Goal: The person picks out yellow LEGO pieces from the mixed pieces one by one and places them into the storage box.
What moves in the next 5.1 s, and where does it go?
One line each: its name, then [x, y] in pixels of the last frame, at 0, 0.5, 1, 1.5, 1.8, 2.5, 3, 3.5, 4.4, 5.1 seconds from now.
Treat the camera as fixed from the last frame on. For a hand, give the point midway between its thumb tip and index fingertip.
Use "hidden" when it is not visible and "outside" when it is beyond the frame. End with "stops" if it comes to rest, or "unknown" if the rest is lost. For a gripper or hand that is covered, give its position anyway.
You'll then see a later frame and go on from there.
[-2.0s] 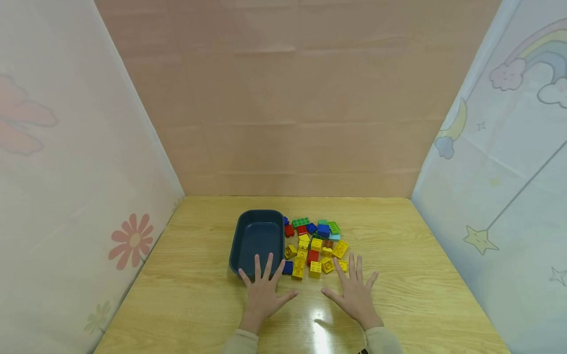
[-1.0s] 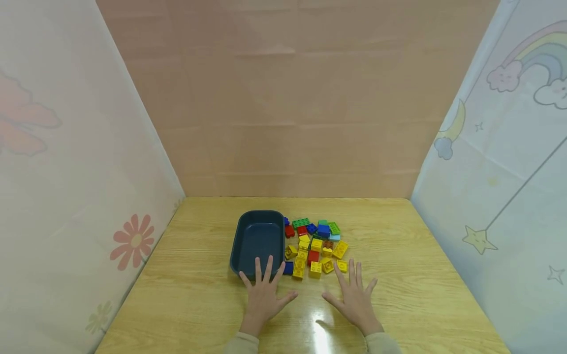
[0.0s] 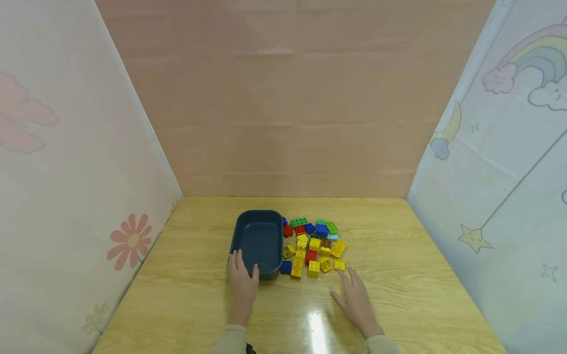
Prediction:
small yellow LEGO piece: [340, 265] [340, 265] [340, 265] [340, 265] [340, 265] [338, 265] [338, 268] [337, 271] [295, 255] [270, 264]
left hand: [251, 261] [233, 256] stops
right hand: [340, 284] [341, 287] [340, 287] [342, 285] [344, 278] [344, 269] [344, 274] [344, 279] [296, 263] [273, 270]

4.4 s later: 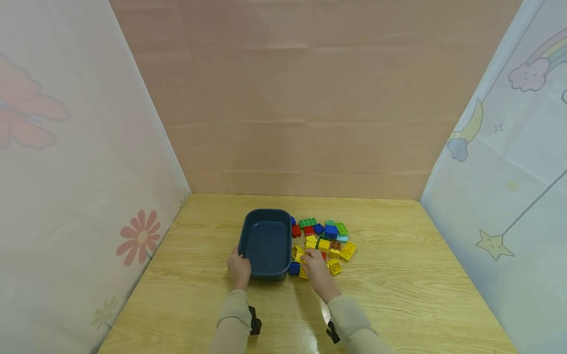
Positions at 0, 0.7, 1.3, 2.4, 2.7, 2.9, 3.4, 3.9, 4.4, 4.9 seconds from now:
small yellow LEGO piece: [304, 258] [278, 266] hidden [271, 273] stops
right hand: [304, 266] [281, 272] [283, 274] [282, 282] [279, 277] [281, 269] [306, 263] [320, 272] stops

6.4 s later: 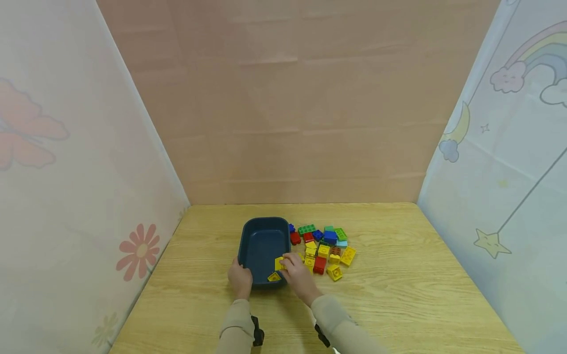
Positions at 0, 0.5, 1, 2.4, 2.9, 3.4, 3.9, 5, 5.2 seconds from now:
yellow square LEGO brick: [335, 273] [335, 273] [335, 273] [335, 273] [333, 272] [331, 271] [331, 273] [323, 262] [318, 259]
right hand: [283, 271] [282, 273] [283, 274] [299, 273] [323, 270] [336, 274] [338, 279] [328, 269] [322, 267]

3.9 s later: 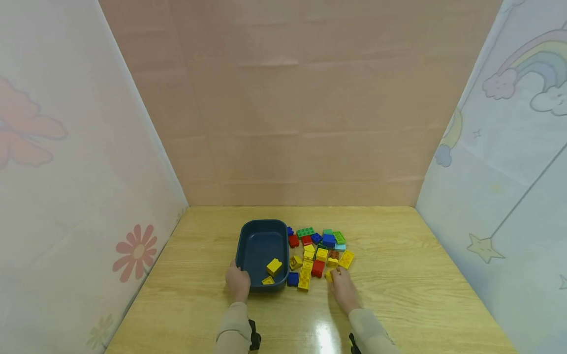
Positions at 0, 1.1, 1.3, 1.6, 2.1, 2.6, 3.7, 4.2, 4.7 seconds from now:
yellow square LEGO brick: [330, 276] [321, 265] [316, 262] [303, 260] [285, 263] [275, 272] [272, 273] [274, 278] [274, 278]
right hand: [336, 282] [326, 272] [321, 270] [308, 269] [289, 273] [279, 281] stops

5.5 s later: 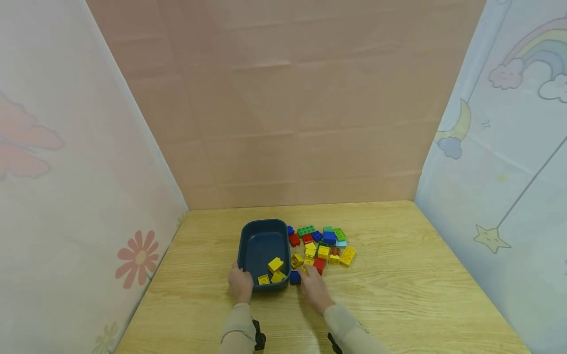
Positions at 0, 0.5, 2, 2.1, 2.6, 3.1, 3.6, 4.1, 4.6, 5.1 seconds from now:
long yellow LEGO brick: [305, 270] [306, 271] [303, 263] [301, 260] [283, 258] [276, 271] stops
right hand: [305, 280] [306, 286] [307, 277] [306, 274] [287, 274] [280, 283] [279, 286] [280, 286] [320, 262] [341, 263]

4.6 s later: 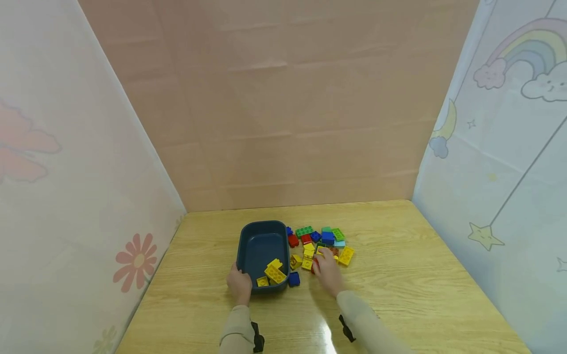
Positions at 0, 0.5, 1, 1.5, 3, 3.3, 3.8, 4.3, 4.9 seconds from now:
rectangular yellow LEGO brick: [346, 256] [346, 256] [348, 253] [347, 255] [292, 241] [275, 257] [270, 267] [267, 269] [254, 271]
right hand: [318, 263] [340, 263] [344, 264] [348, 268] [294, 257] [277, 272] [272, 283] [267, 289] [264, 291]

